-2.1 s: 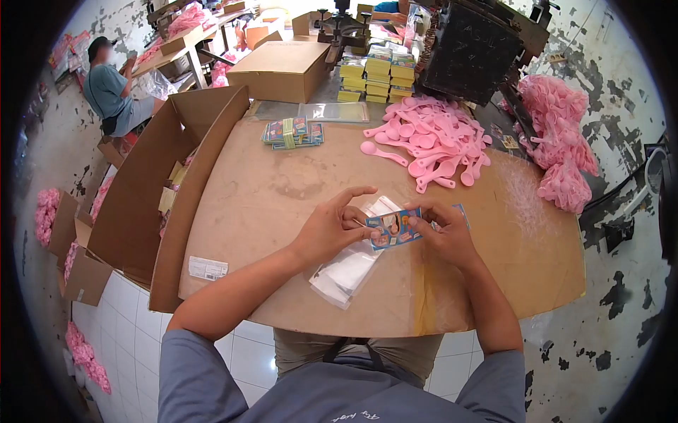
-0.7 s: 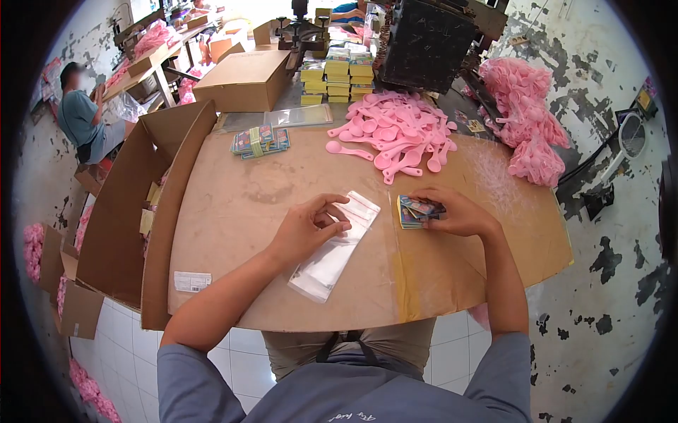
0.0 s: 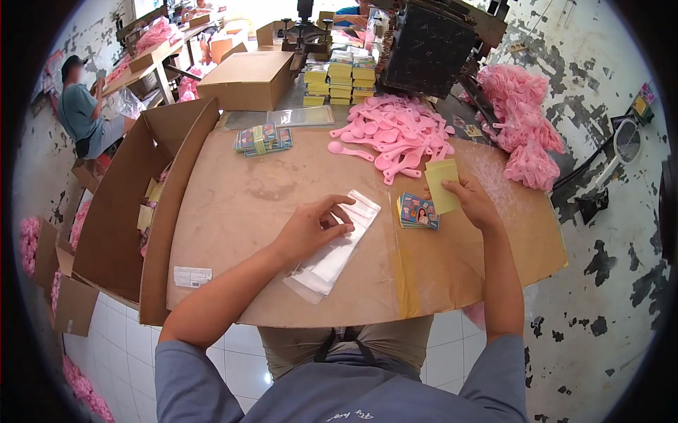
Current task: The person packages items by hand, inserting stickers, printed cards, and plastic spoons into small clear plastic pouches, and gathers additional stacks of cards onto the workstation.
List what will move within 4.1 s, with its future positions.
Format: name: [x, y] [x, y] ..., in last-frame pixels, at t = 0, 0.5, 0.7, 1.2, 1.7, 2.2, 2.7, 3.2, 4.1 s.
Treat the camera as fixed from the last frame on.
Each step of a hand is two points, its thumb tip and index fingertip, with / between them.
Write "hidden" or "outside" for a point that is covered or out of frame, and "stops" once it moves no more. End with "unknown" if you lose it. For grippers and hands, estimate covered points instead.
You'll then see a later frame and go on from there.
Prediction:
blue printed card with yellow back: [443, 185] [386, 212] [360, 192] [358, 192] [361, 223] [370, 235] [370, 226] [426, 212] [365, 185]
clear plastic pouch: [324, 245] [336, 252] [333, 256] [326, 260] [326, 262] [325, 263] [325, 262] [324, 243] [327, 237]
blue printed card with yellow back: hidden hidden hidden [354, 231] [379, 199] [355, 217] [356, 234] [415, 209] [430, 207]
left hand: [349, 230]/[351, 203] [378, 266]/[382, 211] [362, 227]/[361, 191] [353, 214]/[355, 194] [356, 224]/[360, 207] [356, 218]/[366, 218] [349, 209]/[365, 218] [335, 222]/[322, 205] [326, 210]/[322, 210]
right hand: [442, 183]/[430, 181] [394, 210]/[378, 200] [368, 225]/[366, 190] [379, 224]/[391, 172] [381, 220]/[380, 183] [381, 230]/[372, 184] [385, 224]/[376, 196] [435, 199]/[438, 187] [380, 185]/[383, 178]

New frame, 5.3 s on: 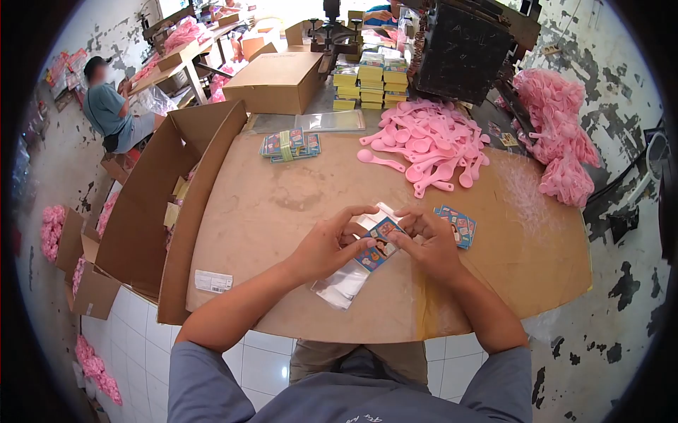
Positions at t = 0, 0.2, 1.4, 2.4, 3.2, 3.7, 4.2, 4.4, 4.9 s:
blue printed card with yellow back: [379, 243] [369, 251] [355, 253] [360, 271] [363, 274] [365, 276] [371, 271] stops
clear plastic pouch: [355, 264] [359, 259] [355, 253] [367, 261] [370, 252] [364, 271] [370, 268] [370, 265] [373, 261]
pink plastic spoon: hidden hidden [408, 207] [362, 257] hidden hidden hidden hidden hidden
left hand: [370, 246]/[372, 211] [371, 248]/[375, 212] [367, 237]/[371, 215] [373, 242]/[382, 233] [373, 255]/[384, 222] [367, 249]/[374, 216] [367, 244]/[375, 214] [364, 235]/[372, 209] [364, 229]/[376, 219]
right hand: [394, 234]/[396, 224] [395, 237]/[394, 229] [432, 207]/[425, 203] [413, 225]/[393, 207] [395, 230]/[391, 218] [380, 231]/[378, 215] [461, 197]/[464, 203] [534, 197]/[530, 190] [403, 250]/[397, 223]

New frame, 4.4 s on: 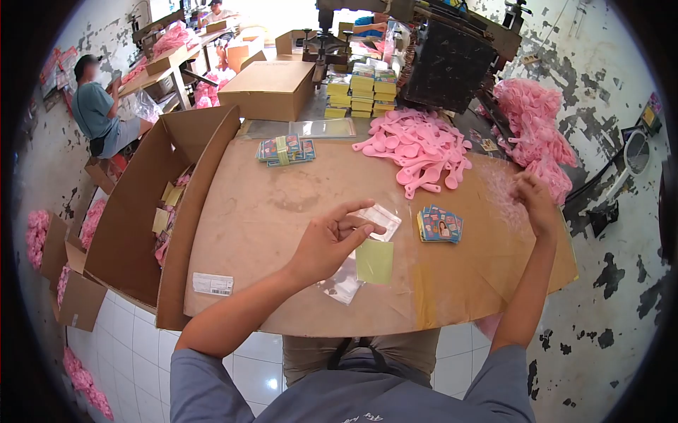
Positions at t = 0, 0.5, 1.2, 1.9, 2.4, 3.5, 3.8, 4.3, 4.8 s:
blue printed card with yellow back: [374, 261] [375, 259] [379, 245] [378, 246] [377, 234] hidden hidden hidden hidden
clear plastic pouch: [374, 257] [375, 254] [379, 243] [378, 245] [377, 234] hidden hidden hidden hidden
blue printed card with yellow back: [441, 225] [441, 225] [441, 225] [441, 225] [441, 225] [436, 207] [390, 248] [407, 202] [387, 238]
clear plastic pouch: hidden hidden hidden [350, 263] [350, 263] [349, 246] [348, 250] [344, 246] [360, 257]
left hand: [369, 229]/[373, 206] [367, 224]/[376, 215] [363, 223]/[371, 216] [363, 224]/[371, 219] [365, 212]/[369, 200] [356, 226]/[351, 219] [357, 223]/[353, 223] [358, 217]/[356, 204] [372, 244]/[374, 222]
right hand: [515, 194]/[511, 188] [404, 241]/[397, 218] [399, 223]/[391, 218] [399, 226]/[392, 216] [396, 241]/[390, 229] [445, 211]/[444, 204] [398, 245]/[393, 238] [416, 202]/[416, 191] [392, 232]/[393, 213]

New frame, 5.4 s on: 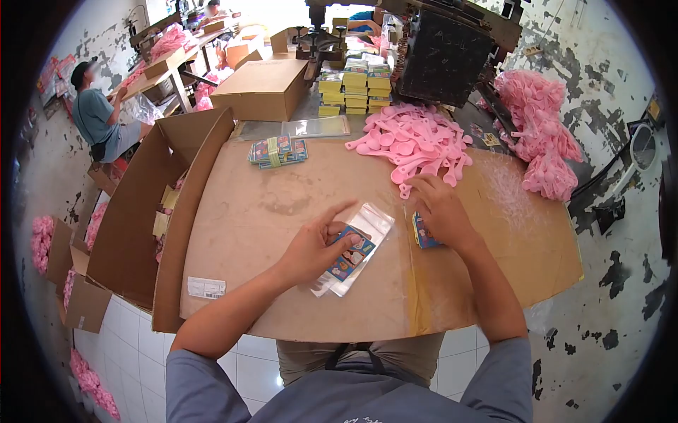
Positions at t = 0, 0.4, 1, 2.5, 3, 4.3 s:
blue printed card with yellow back: [349, 252] [345, 250] [346, 266] [351, 274] [347, 279] [361, 256]
clear plastic pouch: [351, 250] [352, 246] [350, 262] [358, 267] [354, 271] [362, 255]
pink plastic spoon: hidden [423, 180] [382, 221] hidden [336, 297] [350, 278]
left hand: [354, 240]/[356, 211] [355, 237]/[358, 207] [359, 244]/[366, 226] [354, 240]/[363, 221] [354, 247]/[359, 214] [351, 227]/[361, 225]
right hand: [418, 199]/[409, 186] [414, 180]/[410, 168] [402, 200]/[401, 185] [379, 215]/[375, 201] [370, 229]/[367, 217] [518, 194]/[521, 175]

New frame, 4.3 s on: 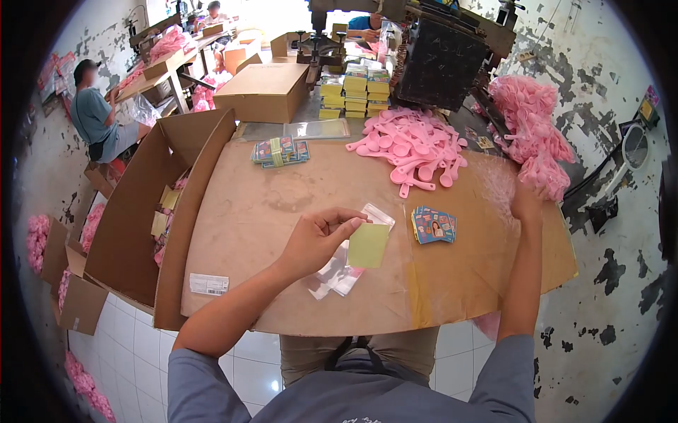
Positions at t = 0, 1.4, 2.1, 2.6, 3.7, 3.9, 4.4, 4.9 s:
blue printed card with yellow back: [368, 245] [363, 239] [370, 242] [368, 242] [369, 226] [277, 141] hidden hidden
clear plastic pouch: [366, 249] [362, 240] [370, 239] [367, 243] [368, 228] [281, 142] hidden hidden
pink plastic spoon: [355, 271] [358, 266] [361, 268] [364, 270] [365, 259] [311, 153] hidden hidden
blue printed card with yellow back: [434, 225] [434, 225] [434, 225] [434, 225] [434, 225] [434, 225] [437, 221] [419, 216]
left hand: [356, 221]/[365, 220] [349, 214]/[358, 210] [347, 226]/[360, 216] [352, 218]/[359, 215] [358, 228]/[359, 217] [270, 159]/[278, 151] [349, 234]/[339, 225] [345, 224]/[344, 219]
right hand: [512, 193]/[514, 175] [376, 228]/[371, 211] [390, 220]/[383, 214] [387, 223]/[384, 218] [386, 232]/[379, 209] [418, 204]/[414, 186] [439, 228]/[437, 211] [426, 222]/[420, 214]

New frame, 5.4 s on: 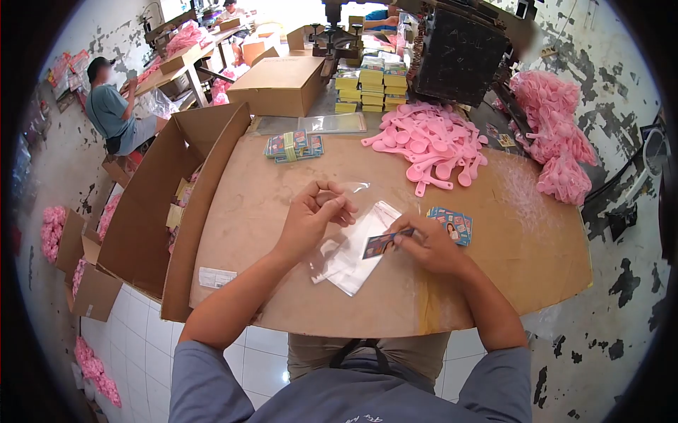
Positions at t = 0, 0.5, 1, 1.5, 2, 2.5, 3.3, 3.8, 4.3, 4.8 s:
blue printed card with yellow back: [387, 242] [410, 206] [382, 225] [351, 251] [353, 250] [354, 259] [308, 286] [286, 310] [287, 303] [331, 285]
clear plastic pouch: [337, 231] [350, 243] [355, 253] [360, 249] [359, 248] [362, 259] [389, 244] [372, 260] [358, 269] [361, 268]
pink plastic spoon: hidden hidden hidden [438, 183] [418, 202] [396, 225] [393, 248] hidden hidden hidden
left hand: [339, 197]/[340, 194] [367, 227]/[368, 205] [369, 232]/[371, 210] [368, 230]/[372, 215] [368, 226]/[373, 214] [373, 235]/[377, 225] [375, 253]/[385, 218] [379, 242]/[386, 221] [370, 236]/[370, 219] [371, 234]/[376, 218]
right hand: [399, 240]/[394, 230] [422, 207]/[422, 192] [401, 225]/[400, 209] [450, 187]/[454, 180] [444, 189]/[442, 179] [421, 208]/[422, 193] [421, 213]/[415, 206] [391, 222]/[387, 213] [376, 228]/[369, 211] [476, 200]/[477, 204]

